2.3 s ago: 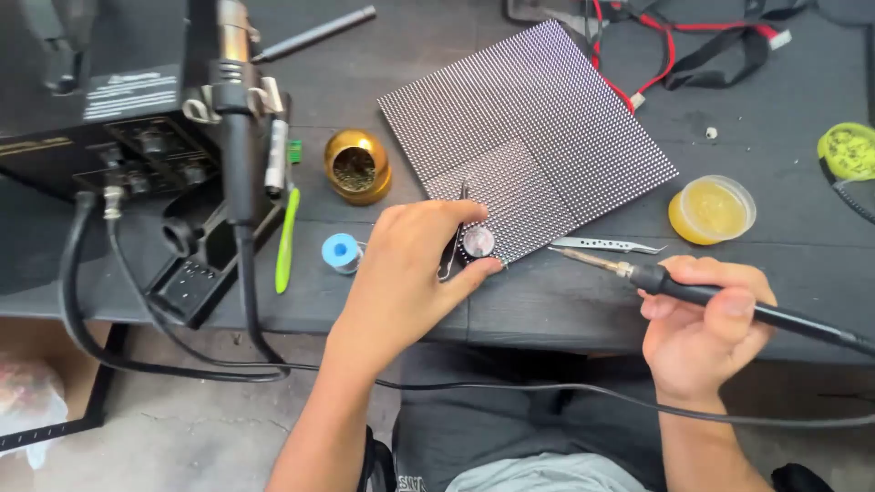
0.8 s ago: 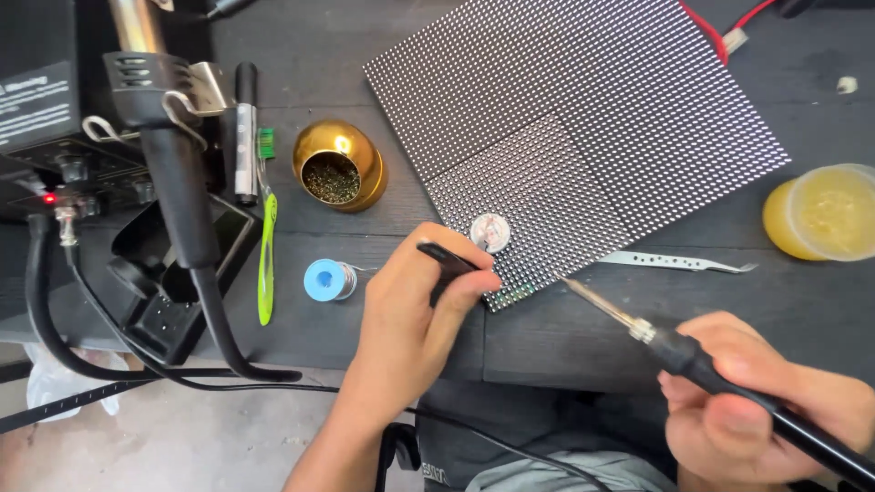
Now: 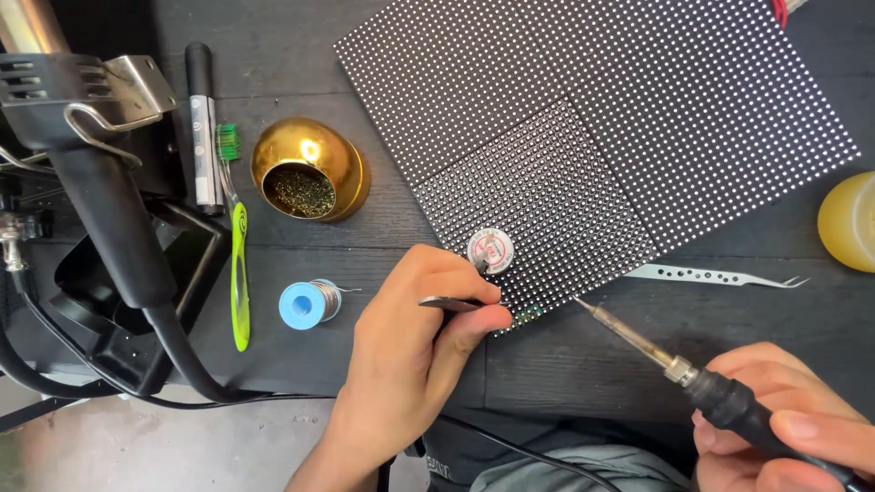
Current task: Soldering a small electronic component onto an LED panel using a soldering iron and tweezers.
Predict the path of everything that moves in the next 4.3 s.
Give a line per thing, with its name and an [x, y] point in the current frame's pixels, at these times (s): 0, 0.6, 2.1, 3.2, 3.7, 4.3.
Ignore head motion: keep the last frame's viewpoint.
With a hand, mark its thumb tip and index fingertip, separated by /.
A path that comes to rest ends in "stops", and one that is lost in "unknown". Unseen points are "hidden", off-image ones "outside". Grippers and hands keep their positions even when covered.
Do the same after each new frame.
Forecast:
soldering iron with black handle: [725, 400] [714, 398] [703, 421] [712, 364] [701, 357] [693, 353]
black tweezers: [458, 303] [447, 309] [440, 333] [464, 328] [474, 329] [476, 331]
left hand: [496, 315]/[489, 297] [501, 315]/[484, 296] [477, 350]/[452, 341] [514, 325]/[497, 311] [523, 320]/[507, 308] [522, 319]/[510, 311]
right hand: [815, 477]/[778, 419] [805, 473]/[730, 432] outside/[738, 448] [753, 370]/[753, 365] [740, 365]/[731, 353] [731, 365]/[723, 351]

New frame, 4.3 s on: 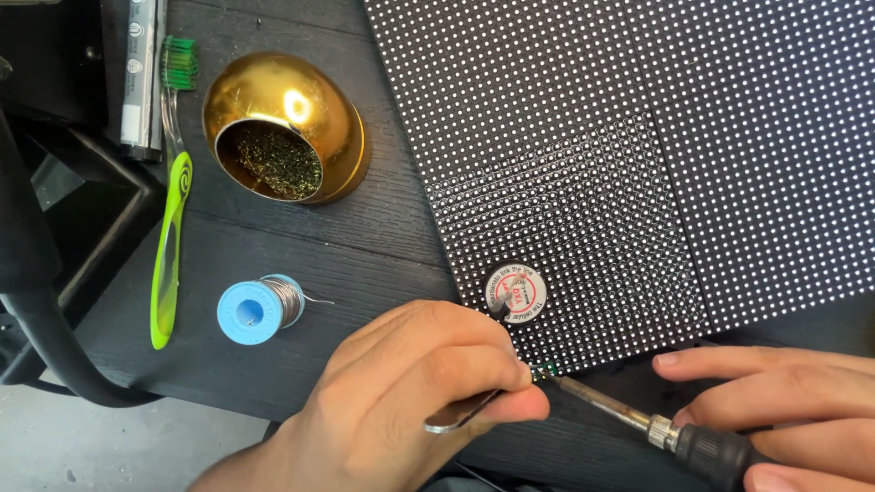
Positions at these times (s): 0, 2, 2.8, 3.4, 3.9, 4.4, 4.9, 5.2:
right hand: [756, 478]/[749, 459] [738, 468]/[727, 476] [747, 477]/[726, 471] [742, 483]/[704, 466] [735, 475]/[714, 475] [728, 484]/[732, 487] [730, 483]/[731, 482] [738, 485]/[733, 484]

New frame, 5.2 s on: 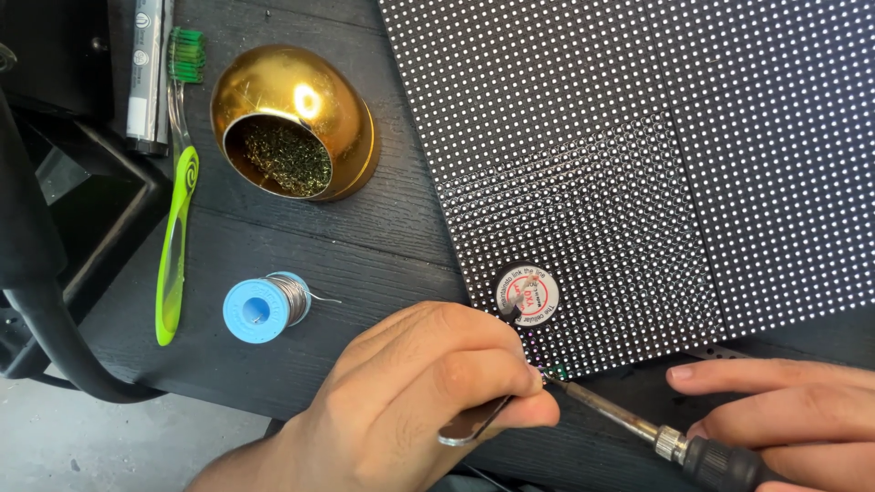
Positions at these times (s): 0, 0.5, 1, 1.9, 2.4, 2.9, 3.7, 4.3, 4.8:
soldering iron with black handle: [716, 465] [750, 475] outside outside outside outside outside outside outside
black tweezers: [477, 418] [472, 418] [409, 441] [447, 399] [448, 399] [460, 397] stops
left hand: [547, 411]/[529, 389] [543, 422]/[526, 391] [485, 435]/[484, 410] [503, 387]/[477, 389] [506, 381]/[482, 389] [517, 378]/[492, 396] [526, 388]/[493, 404] stops
right hand: outside outside/[776, 488] outside outside outside outside/[680, 489] outside outside outside

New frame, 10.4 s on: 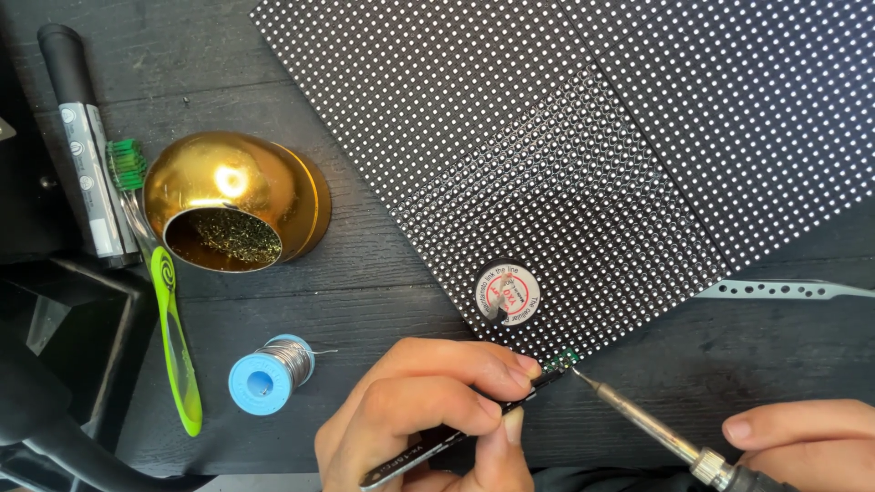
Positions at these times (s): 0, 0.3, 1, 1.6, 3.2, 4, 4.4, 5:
soldering iron with black handle: [744, 482] [744, 482] [745, 480] [742, 482] [744, 473] [726, 473] stops
black tweezers: [458, 430] [459, 432] [403, 444] [437, 409] [473, 429] stops
left hand: [516, 391]/[494, 418] [517, 392]/[494, 421] [460, 469]/[439, 404] [517, 398]/[482, 374] [566, 411]/[515, 393] stops
right hand: outside/[739, 465] outside/[744, 462] outside/[742, 461] outside/[737, 476] [785, 485]/[732, 422] outside outside outside

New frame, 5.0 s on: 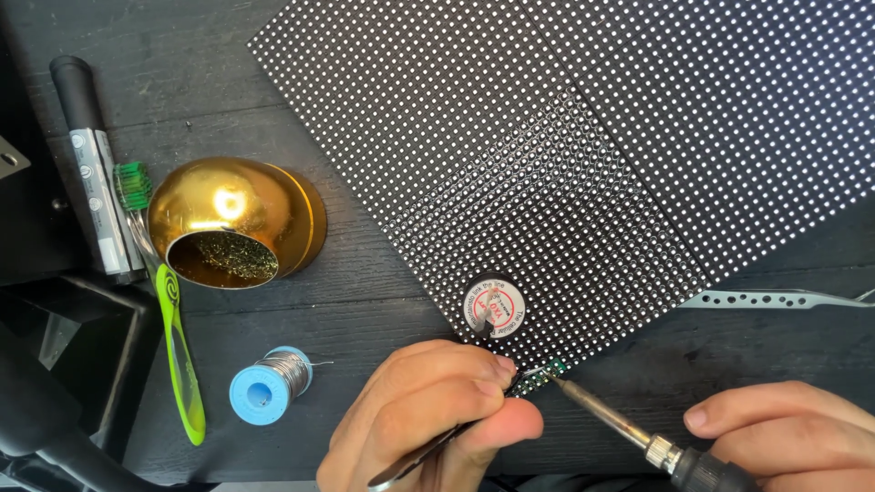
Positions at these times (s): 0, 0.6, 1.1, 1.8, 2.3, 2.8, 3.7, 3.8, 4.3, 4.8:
soldering iron with black handle: [703, 474] [705, 472] [723, 474] [712, 475] [705, 472] [705, 473] [706, 471] [705, 471] [705, 472] [729, 475]
right hand: outside outside [760, 488]/[724, 453] outside outside outside outside outside outside [760, 488]/[710, 438]

